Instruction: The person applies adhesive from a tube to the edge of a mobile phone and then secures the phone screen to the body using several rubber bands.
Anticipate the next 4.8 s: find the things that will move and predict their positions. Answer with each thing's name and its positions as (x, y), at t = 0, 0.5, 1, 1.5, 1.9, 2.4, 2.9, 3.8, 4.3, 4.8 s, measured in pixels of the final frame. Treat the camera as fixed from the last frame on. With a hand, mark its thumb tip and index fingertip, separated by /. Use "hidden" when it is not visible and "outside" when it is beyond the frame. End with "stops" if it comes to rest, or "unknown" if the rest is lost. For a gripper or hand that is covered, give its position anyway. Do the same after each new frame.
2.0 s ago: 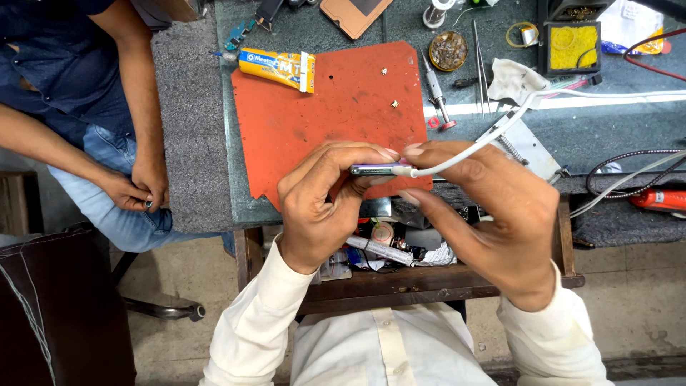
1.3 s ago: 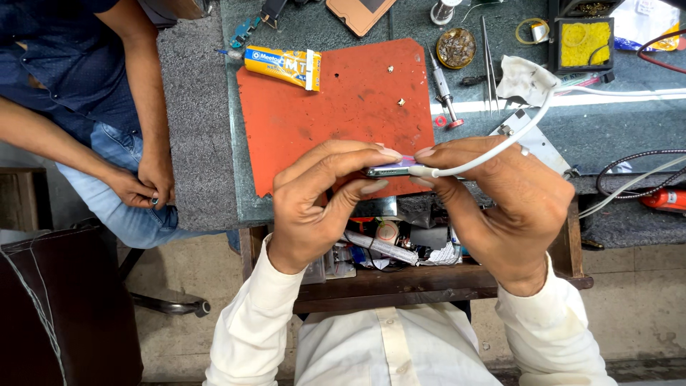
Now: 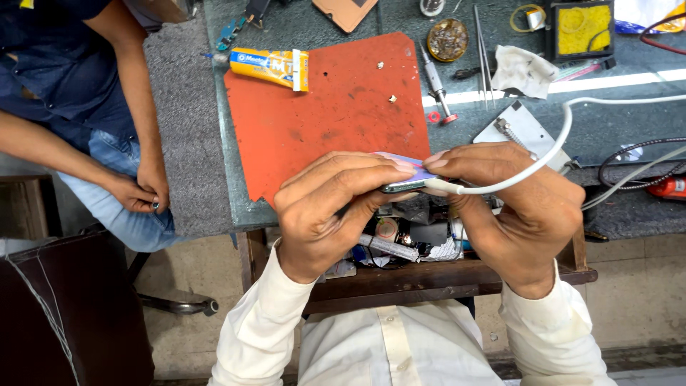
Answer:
black smartphone: (412, 180) (397, 173) (395, 152) (397, 149) (396, 153) (397, 154) (391, 165) (400, 144) (412, 150) (413, 152)
yellow adhesive tube: (268, 66) (268, 66) (268, 66) (268, 66) (268, 66) (268, 66) (260, 69) (583, 196) hidden hidden
white charging cable: (562, 137) (547, 119) (510, 83) (511, 79) (516, 84) (515, 89) (508, 117) (513, 73) (537, 87) (540, 92)
pink rubber band: (420, 166) (409, 159) (421, 150) (423, 147) (422, 152) (423, 153) (406, 158) (435, 136) (427, 139) (438, 139)
left hand: (397, 189)/(398, 169) (386, 179)/(379, 160) (376, 161)/(373, 141) (379, 161)/(375, 136) (380, 163)/(377, 141) (379, 164)/(376, 142) (375, 173)/(372, 155) (389, 159)/(389, 131) (399, 165)/(404, 132) (401, 168)/(407, 134)
right hand: (436, 175)/(443, 160) (433, 168)/(437, 154) (417, 146)/(428, 140) (410, 147)/(425, 137) (412, 157)/(422, 136) (425, 156)/(429, 138) (305, 82)/(297, 45) (599, 199)/(615, 190) unknown

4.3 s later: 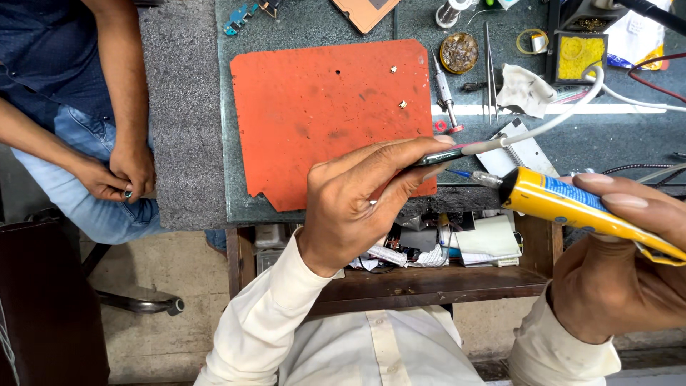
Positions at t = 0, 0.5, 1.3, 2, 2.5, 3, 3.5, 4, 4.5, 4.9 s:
pink rubber band: (459, 147) (470, 147) stops

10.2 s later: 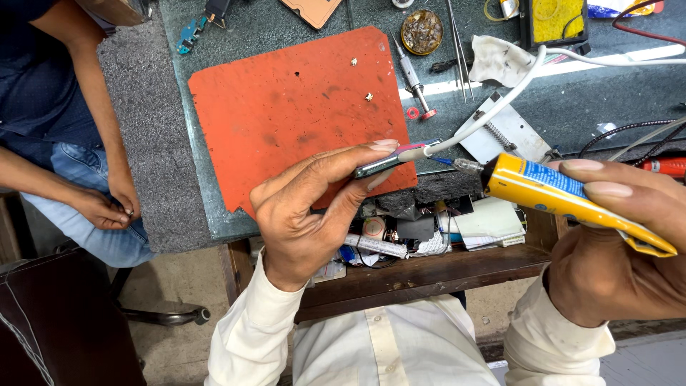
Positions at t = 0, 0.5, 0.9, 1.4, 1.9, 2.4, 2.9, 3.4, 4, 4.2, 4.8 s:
black smartphone: (390, 160) (385, 159) (364, 136) (368, 131) (378, 174) (427, 182) (443, 199) (446, 212) (339, 193) (318, 190) (367, 210)
yellow adhesive tube: hidden hidden (518, 76) (503, 59) stops
white charging cable: (523, 83) (520, 79) outside outside (573, 146) (631, 126) (663, 121) (637, 122) (446, 189) (566, 129) (599, 159)
pink rubber band: (412, 146) (407, 144) (381, 138) (385, 152) (389, 168) (393, 184) (412, 202) (413, 214) (308, 200) (291, 200) (348, 218)
pink rubber band: (413, 113) (413, 113) (413, 113) (413, 113) (413, 113) (413, 113) (413, 113) (413, 113) (413, 113) (413, 113) (388, 155)
left hand: (374, 174)/(375, 149) (371, 170)/(370, 143) (353, 159)/(344, 139) (337, 163)/(329, 146) (349, 201)/(282, 132) (414, 204)/(411, 172) (429, 216)/(430, 186) (422, 222)/(433, 198) (334, 196)/(327, 177) (305, 190)/(295, 174) (360, 210)/(361, 183)

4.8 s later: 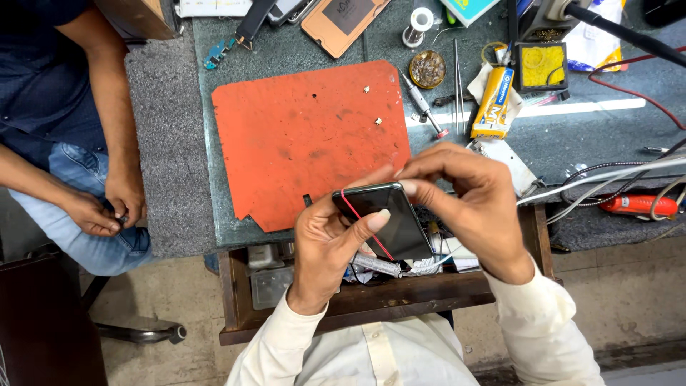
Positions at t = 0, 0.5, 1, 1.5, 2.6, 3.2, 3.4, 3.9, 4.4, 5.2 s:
black smartphone: (384, 220) (391, 225) (394, 226) (403, 223) (342, 174) (402, 225) (413, 223) (448, 233) (427, 220) (432, 225)
white charging cable: (590, 179) (605, 176) (628, 204) (653, 200) (589, 226) (630, 213) (621, 217) (625, 215) (648, 204) (596, 207)
pink rubber band: (366, 226) (372, 225) (378, 228) (382, 225) (336, 190) (339, 206) (340, 207) (414, 232) (420, 242) (420, 244)
pink rubber band: (398, 174) (411, 190) (436, 210) (449, 163) (433, 203) (475, 221) (483, 234) (476, 239) (422, 206) (430, 220)
left hand: (378, 219)/(378, 195) (382, 216)/(383, 199) (384, 215)/(385, 198) (398, 218)/(397, 199) (293, 170)/(301, 145) (383, 228)/(371, 207) (404, 229)/(392, 209) (450, 246)/(445, 229) (421, 218)/(407, 196) (365, 211)/(399, 172)
right hand: (409, 188)/(406, 179) (431, 184)/(433, 180) (482, 201)/(477, 182) (464, 204)/(486, 123) (571, 284)/(556, 275) outside/(500, 181) outside/(483, 199) outside/(484, 213) (497, 251)/(518, 189) (467, 247)/(468, 212)

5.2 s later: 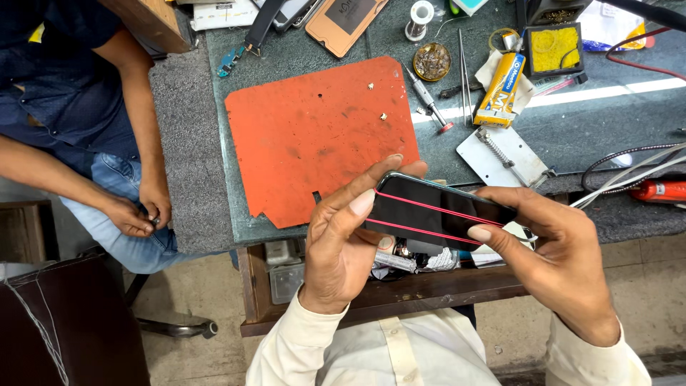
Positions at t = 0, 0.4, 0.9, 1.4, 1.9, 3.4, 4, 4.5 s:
black smartphone: (434, 212) (437, 212) (427, 200) (406, 189) (408, 193) (346, 147) (355, 149) (360, 152)
white charging cable: (606, 187) (602, 186) (615, 189) (622, 183) (618, 177) (490, 203) (504, 201) (538, 202)
pink rubber band: (422, 232) (425, 231) (415, 219) (397, 209) (397, 212) (339, 172) (344, 172) (351, 173)
pink rubber band: (437, 209) (439, 209) (427, 193) (408, 180) (409, 182) (349, 138) (363, 141) (366, 141)
left hand: (362, 198)/(398, 159) (368, 196)/(399, 167) (395, 201)/(392, 168) (371, 191)/(373, 179) (374, 195)/(377, 185) (330, 165)/(325, 145) (343, 167)/(338, 144) (336, 163)/(335, 141)
right hand: (475, 235)/(476, 200) (473, 235)/(476, 202) (469, 233)/(478, 190) (490, 214)/(500, 182) (514, 212)/(499, 186) (392, 261)/(375, 246) (367, 251)/(361, 246) (373, 266)/(363, 257)

